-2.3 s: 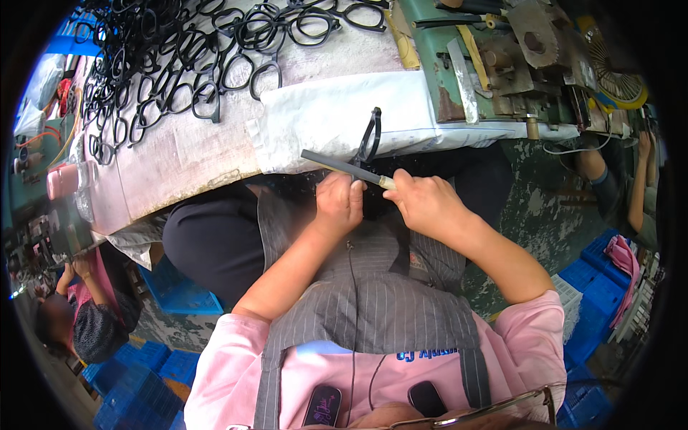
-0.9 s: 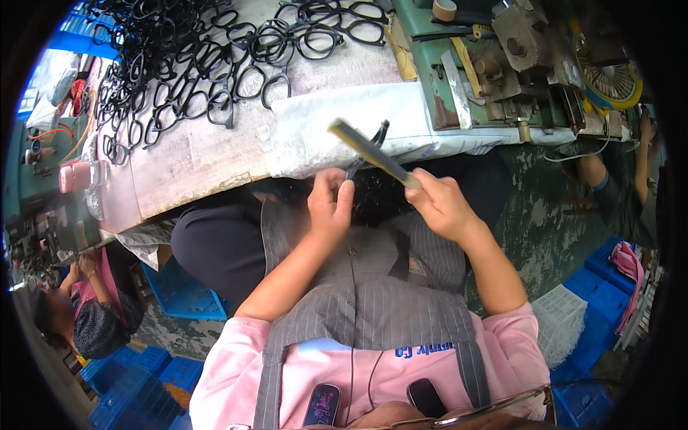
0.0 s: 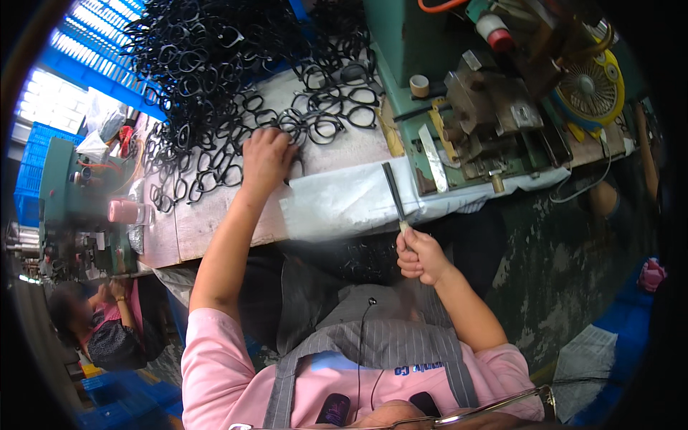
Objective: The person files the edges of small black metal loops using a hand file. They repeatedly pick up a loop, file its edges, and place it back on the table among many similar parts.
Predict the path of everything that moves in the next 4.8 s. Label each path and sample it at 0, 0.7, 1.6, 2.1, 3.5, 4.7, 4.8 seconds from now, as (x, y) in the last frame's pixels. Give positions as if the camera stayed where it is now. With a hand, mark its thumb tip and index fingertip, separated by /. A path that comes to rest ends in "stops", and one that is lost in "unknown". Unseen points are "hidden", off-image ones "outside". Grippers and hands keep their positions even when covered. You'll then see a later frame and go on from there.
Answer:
flat hand file: (396, 199) (403, 207) (406, 211) (382, 253) (374, 241) (365, 233) (365, 233)
left hand: (292, 144)/(288, 137) (274, 123)/(268, 124) (354, 243)/(362, 246) (369, 249)/(362, 252) (371, 251)/(366, 240) (366, 249)/(361, 236) (366, 248)/(361, 235)
right hand: (406, 227)/(403, 247) (416, 229)/(406, 248) (414, 238)/(403, 255) (402, 281)/(408, 271) (397, 265)/(409, 261) (397, 255)/(406, 249) (395, 253)/(404, 246)

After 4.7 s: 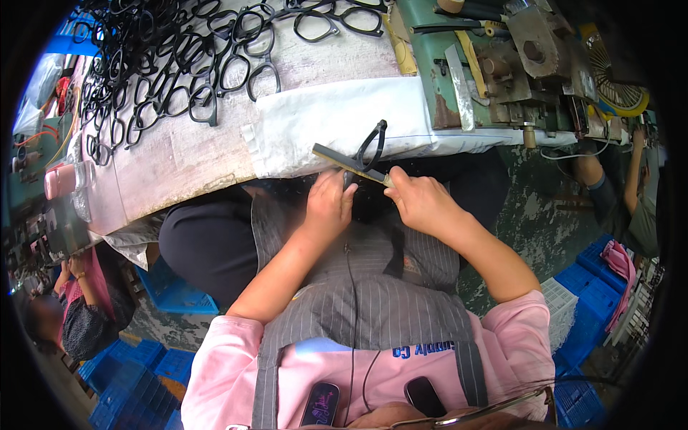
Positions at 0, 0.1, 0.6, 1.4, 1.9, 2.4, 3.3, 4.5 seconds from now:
flat hand file: (351, 166) (353, 167) (361, 181) (359, 170) (339, 135) (365, 154) (398, 152) (352, 179)
left hand: (353, 186)/(347, 170) (353, 186)/(347, 169) (358, 186)/(352, 172) (356, 185)/(348, 170) (351, 187)/(346, 178) (362, 188)/(369, 181) (348, 186)/(354, 183) (350, 185)/(348, 185)
right hand: (391, 196)/(402, 188) (390, 193)/(401, 185) (391, 205)/(403, 199) (393, 196)/(403, 187) (384, 168)/(388, 143) (358, 201)/(359, 190) (402, 191)/(390, 192) (375, 200)/(390, 196)

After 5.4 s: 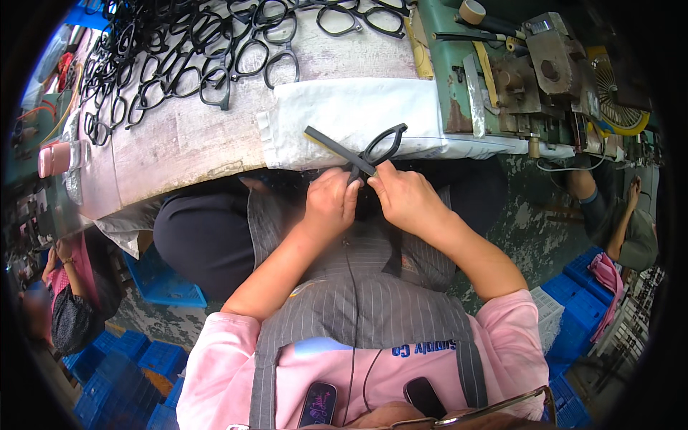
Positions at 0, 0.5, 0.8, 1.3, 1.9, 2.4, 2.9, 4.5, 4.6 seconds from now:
flat hand file: (342, 152) (353, 167) (349, 156) (357, 172) (346, 151) (407, 143) (414, 141) (381, 194) (378, 196)
black eyeglass frame: (249, 40) (249, 40) (249, 40) (249, 40) (249, 40) hidden hidden (354, 161) (353, 162)
left hand: (357, 181)/(357, 179) (356, 180)/(356, 180) (356, 180)/(356, 180) (357, 181)/(355, 178) (357, 180)/(351, 174) (272, 76)/(268, 70) (265, 54)/(250, 58) (347, 188)/(350, 193) (348, 188)/(350, 193)
right hand: (378, 190)/(391, 186) (380, 194)/(394, 190) (380, 191)/(394, 187) (379, 194)/(392, 190) (376, 185)/(389, 183) (414, 181)/(412, 189) (418, 180)/(417, 191) (406, 224)/(413, 213) (405, 224)/(413, 214)

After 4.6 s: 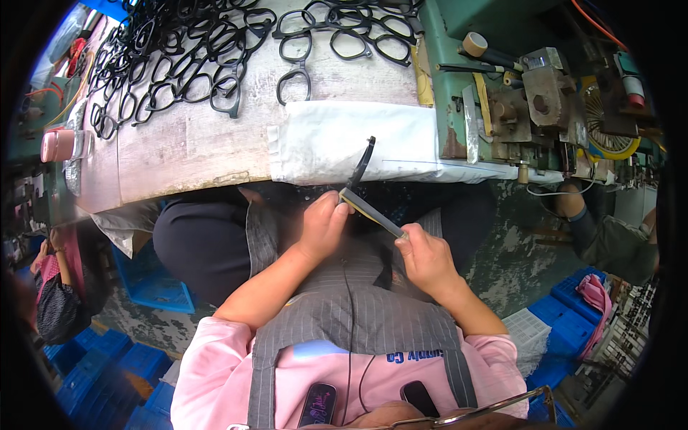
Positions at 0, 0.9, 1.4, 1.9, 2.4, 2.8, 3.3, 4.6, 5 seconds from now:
flat hand file: (374, 214) (367, 205) (366, 206) (354, 188) (360, 200) (367, 201) (391, 206) (359, 193) (394, 154)
left hand: (346, 205)/(347, 210) (344, 201)/(344, 206) (349, 201)/(345, 205) (349, 201)/(345, 204) (348, 200)/(345, 204) (347, 200)/(345, 204) (348, 201)/(344, 205) (344, 199)/(343, 202) (346, 197)/(332, 207)
right hand: (398, 242)/(406, 233) (387, 232)/(402, 232) (385, 230)/(399, 229) (385, 221)/(398, 219) (383, 221)/(397, 217) (387, 219)/(400, 215) (414, 232)/(427, 229) (384, 215)/(396, 210) (403, 200)/(410, 179)

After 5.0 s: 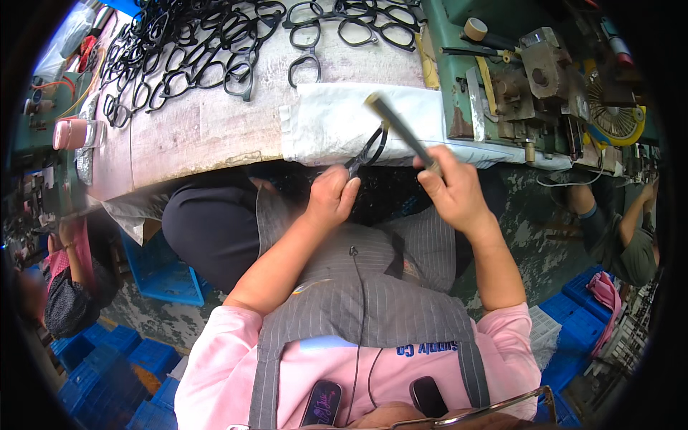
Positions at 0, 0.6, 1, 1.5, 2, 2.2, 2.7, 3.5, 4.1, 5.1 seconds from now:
flat hand file: (402, 132) (382, 171) (395, 158) (430, 164) (382, 185) (363, 161) (370, 176) (376, 183) (362, 156) (374, 177)
left hand: (357, 180)/(343, 189) (348, 172)/(338, 170) (371, 183)/(368, 178) (359, 175)/(359, 179) (362, 176)/(360, 181) (361, 177)/(359, 180) (366, 181)/(361, 180) stops
right hand: (412, 176)/(419, 157) (399, 191)/(405, 176) (375, 192)/(384, 186) (427, 192)/(417, 193) (400, 208)/(414, 209) (388, 190)/(403, 192) (390, 197)/(405, 199) (390, 201)/(405, 202) (383, 188)/(398, 189) (388, 197)/(403, 200)

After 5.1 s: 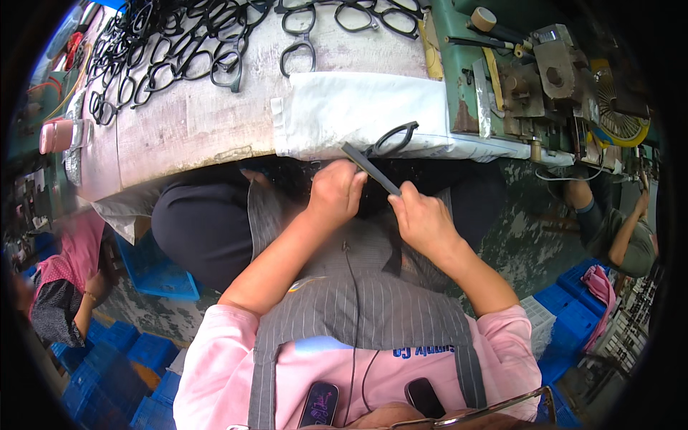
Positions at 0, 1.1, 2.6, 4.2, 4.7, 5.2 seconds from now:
flat hand file: (372, 171) (415, 174) (374, 171) (400, 134) stops
left hand: (365, 173)/(356, 176) (358, 167)/(355, 168) (355, 168)/(349, 163) (345, 131)/(342, 108) (341, 11)/outside (309, 52)/(321, 43)
right hand: (387, 192)/(402, 195) (428, 196)/(414, 218) (394, 202)/(383, 165) (410, 178)/(413, 136) (413, 175)/(415, 134) (414, 172)/(413, 133)

